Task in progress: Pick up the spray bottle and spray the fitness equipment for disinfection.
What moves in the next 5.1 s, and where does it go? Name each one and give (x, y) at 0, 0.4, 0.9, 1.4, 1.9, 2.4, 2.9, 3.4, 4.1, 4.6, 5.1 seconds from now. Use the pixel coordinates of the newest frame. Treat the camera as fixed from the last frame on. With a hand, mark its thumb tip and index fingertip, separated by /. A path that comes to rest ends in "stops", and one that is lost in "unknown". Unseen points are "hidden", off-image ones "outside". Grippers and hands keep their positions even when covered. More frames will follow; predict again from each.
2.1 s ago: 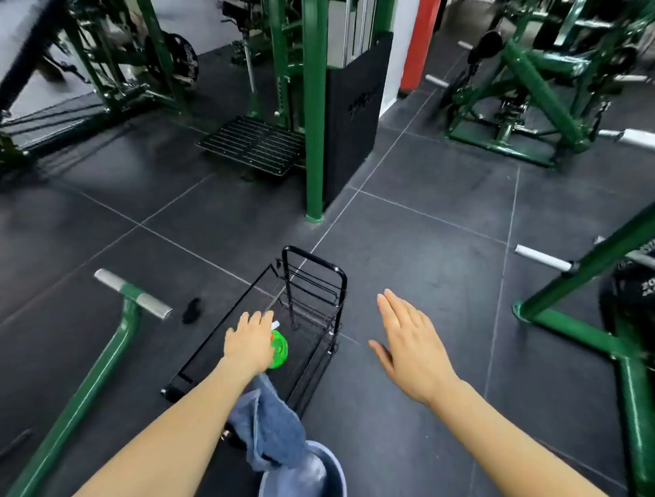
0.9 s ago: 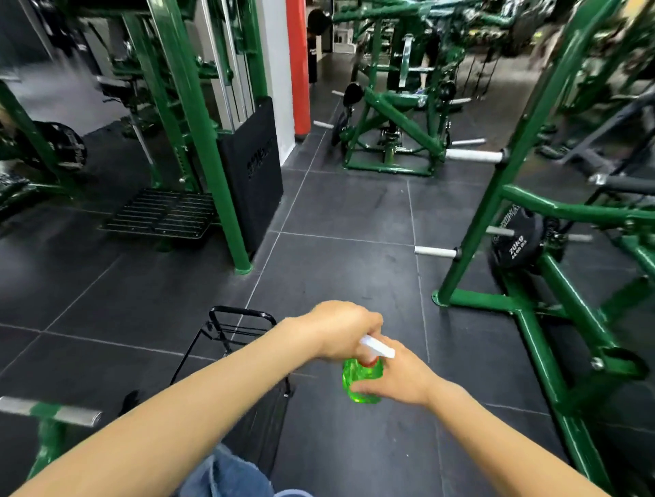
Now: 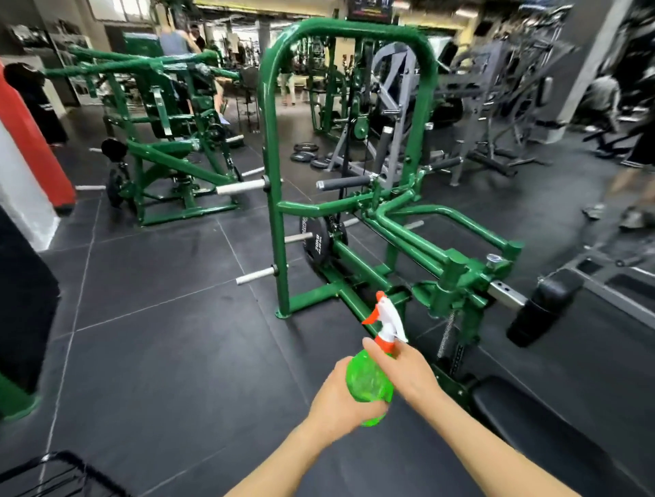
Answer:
green spray bottle with white and orange trigger: (374, 371) (494, 400) (628, 405) (632, 407) (626, 450) outside outside outside outside (580, 424) (550, 401)
left hand: (384, 413)/(369, 374) (500, 442)/(472, 387) (485, 447)/(456, 416) (496, 421)/(474, 409) (493, 435)/(473, 422) (498, 461)/(488, 460) (536, 451)/(533, 456) (531, 441)/(521, 423) (491, 387)/(484, 367) (465, 333)/(457, 306) (441, 304)/(442, 282)
right hand: (362, 340)/(370, 352) (482, 345)/(484, 340) (607, 348)/(608, 345) (596, 356)/(593, 352) (595, 402)/(589, 396) (619, 488)/(607, 471) outside outside (597, 453)/(601, 444) (555, 385)/(547, 380) (525, 366)/(530, 357)

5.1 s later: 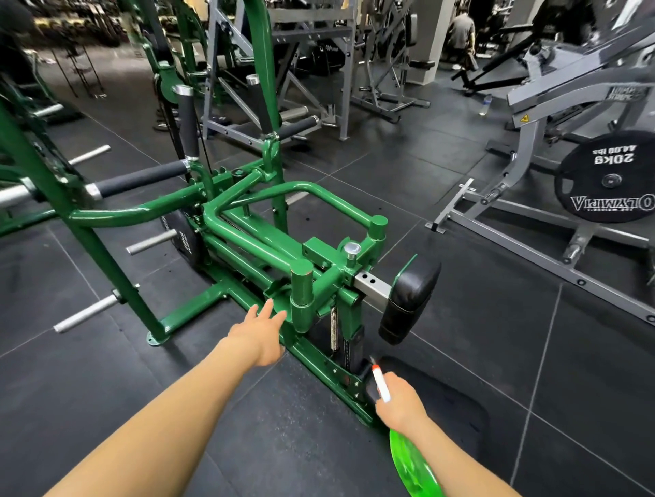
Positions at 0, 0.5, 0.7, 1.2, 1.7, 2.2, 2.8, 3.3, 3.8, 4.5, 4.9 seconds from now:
green spray bottle with white and orange trigger: (408, 449) (379, 376) (379, 373) (371, 327) (375, 305) (381, 313) (375, 316) (379, 346) (365, 320) (321, 238) (292, 225)
left hand: (278, 344)/(282, 307) (281, 307)/(282, 270) (279, 305)/(278, 269) (302, 284)/(301, 250) (306, 288)/(304, 255) (310, 292)/(304, 255) (290, 331)/(275, 296) (281, 365)/(272, 349) (274, 349)/(267, 335) (235, 275)/(238, 245) (230, 254)/(233, 229)
right hand: (384, 397)/(385, 392) (367, 330)/(368, 324) (368, 319)/(376, 311) (352, 291)/(354, 287) (350, 271)/(352, 269) (358, 276)/(357, 275) (336, 294)/(331, 293) (344, 327)/(341, 325) (339, 294)/(335, 290) (286, 231)/(281, 230) (262, 214)/(254, 212)

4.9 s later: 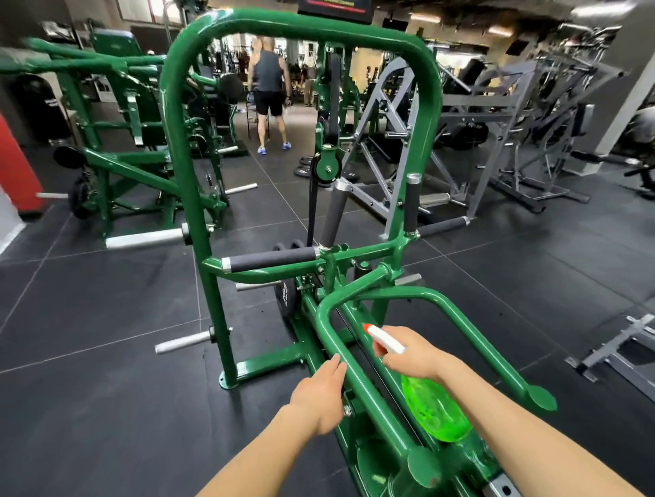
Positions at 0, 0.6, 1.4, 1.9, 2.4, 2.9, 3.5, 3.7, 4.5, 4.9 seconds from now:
green spray bottle with white and orange trigger: (428, 396) (426, 350) (422, 318) (438, 272) (448, 293) (460, 292) (380, 287) (356, 275) (299, 322) (284, 333)
left hand: (333, 394)/(345, 355) (348, 331)/(332, 305) (345, 333)/(326, 304) (360, 307)/(352, 278) (353, 315)/(342, 287) (353, 312)/(342, 285) (270, 274)/(268, 257) (248, 282)/(242, 257) (217, 291)/(222, 253) (218, 295)/(224, 253)
right hand: (388, 358)/(380, 356) (403, 309)/(399, 308) (404, 285)/(403, 282) (424, 231)/(423, 232) (436, 258)/(433, 257) (452, 259)/(450, 258) (364, 256)/(356, 252) (346, 239)/(342, 236) (280, 285)/(274, 283) (275, 294)/(271, 290)

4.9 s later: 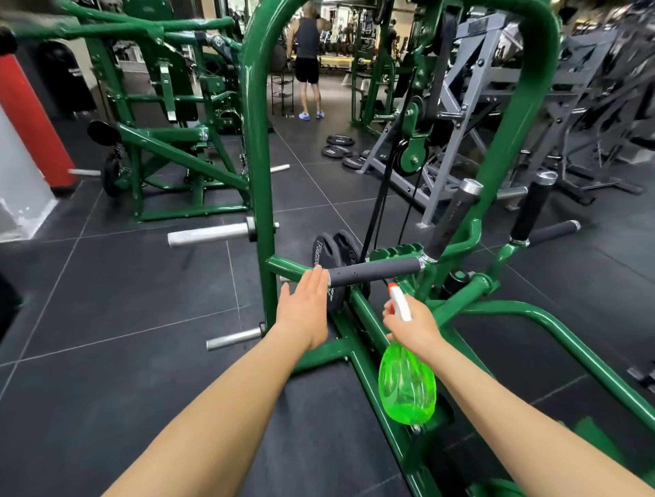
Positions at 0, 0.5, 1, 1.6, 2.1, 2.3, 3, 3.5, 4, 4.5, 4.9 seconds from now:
green spray bottle with white and orange trigger: (406, 371) (415, 376) (381, 359) (328, 352) (244, 305) (237, 284) (233, 294) (223, 288) (192, 294) (220, 321) (243, 347)
left hand: (318, 316)/(323, 265) (332, 308)/(325, 270) (304, 319)/(306, 277) (232, 306)/(235, 280) (182, 260)/(189, 230) (175, 248)/(184, 223) (180, 255)/(188, 229) (182, 250)/(188, 221) (163, 255)/(161, 228) (165, 256)/(170, 226) (167, 277)/(174, 237)
right hand: (389, 319)/(385, 314) (393, 327)/(388, 320) (357, 324)/(352, 315) (307, 323)/(301, 314) (234, 274)/(240, 270) (232, 251)/(232, 249) (221, 265)/(229, 267) (222, 258)/(223, 254) (180, 266)/(186, 265) (219, 298)/(209, 285) (238, 323)/(236, 316)

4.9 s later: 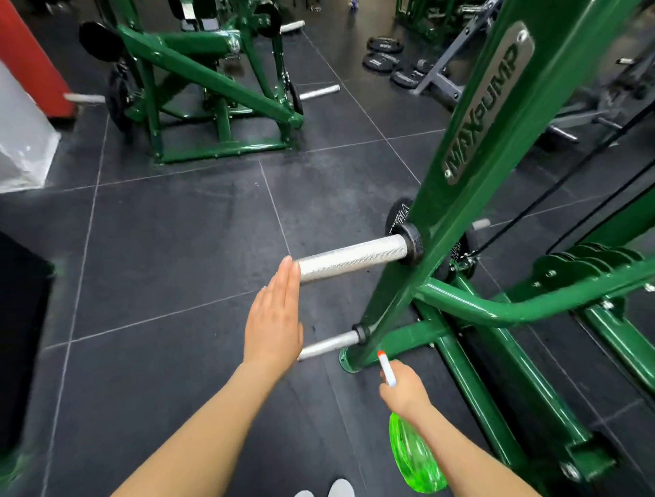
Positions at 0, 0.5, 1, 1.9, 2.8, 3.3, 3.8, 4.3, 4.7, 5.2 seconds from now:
green spray bottle with white and orange trigger: (413, 441) (421, 438) (388, 446) (346, 459) (347, 399) (262, 319) (264, 260) (309, 247) (325, 254) (346, 238)
left hand: (285, 330)/(291, 268) (281, 327)/(291, 267) (276, 326)/(297, 268) (268, 312)/(297, 269) (329, 272)/(310, 269) (297, 252)/(298, 257) (262, 189)/(275, 177) (305, 199)/(318, 190) (323, 214)/(336, 207) (344, 210)/(360, 207)
right hand: (385, 385)/(388, 383) (395, 385)/(396, 382) (361, 397)/(359, 390) (342, 393)/(343, 388) (346, 348)/(350, 342) (278, 290)/(298, 289) (285, 240)/(292, 234) (326, 232)/(329, 228) (339, 244)/(344, 241) (361, 231)/(366, 228)

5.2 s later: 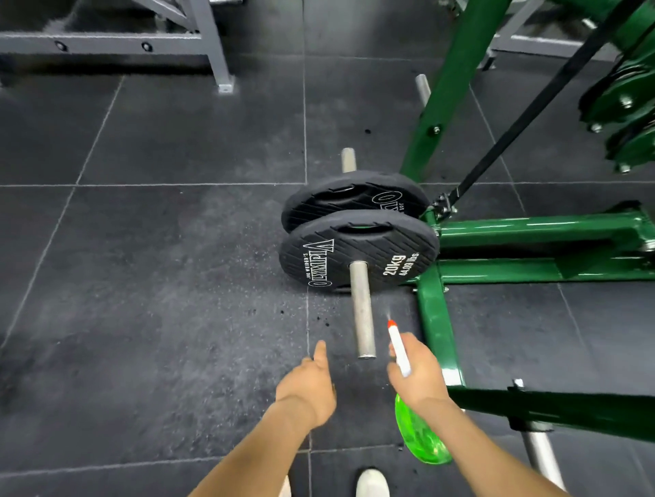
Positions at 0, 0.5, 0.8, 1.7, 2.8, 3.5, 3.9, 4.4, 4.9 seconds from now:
green spray bottle with white and orange trigger: (420, 415) (380, 338) (387, 319) (432, 336) (320, 348) (305, 362) (338, 322) (370, 293) (368, 280)
left hand: (324, 382)/(318, 336) (308, 284)/(311, 247) (315, 267)/(318, 233) (335, 249)/(345, 211) (270, 266)/(280, 234) (273, 246)/(290, 222) (315, 235)/(337, 205) (350, 235)/(365, 202) (350, 227)/(346, 214)
right hand: (396, 367)/(391, 354) (366, 295)/(363, 285) (381, 277)/(381, 267) (424, 294)/(424, 286) (309, 299)/(311, 296) (314, 320)/(316, 311) (352, 290)/(356, 284) (383, 267)/(387, 255) (376, 250)/(381, 245)

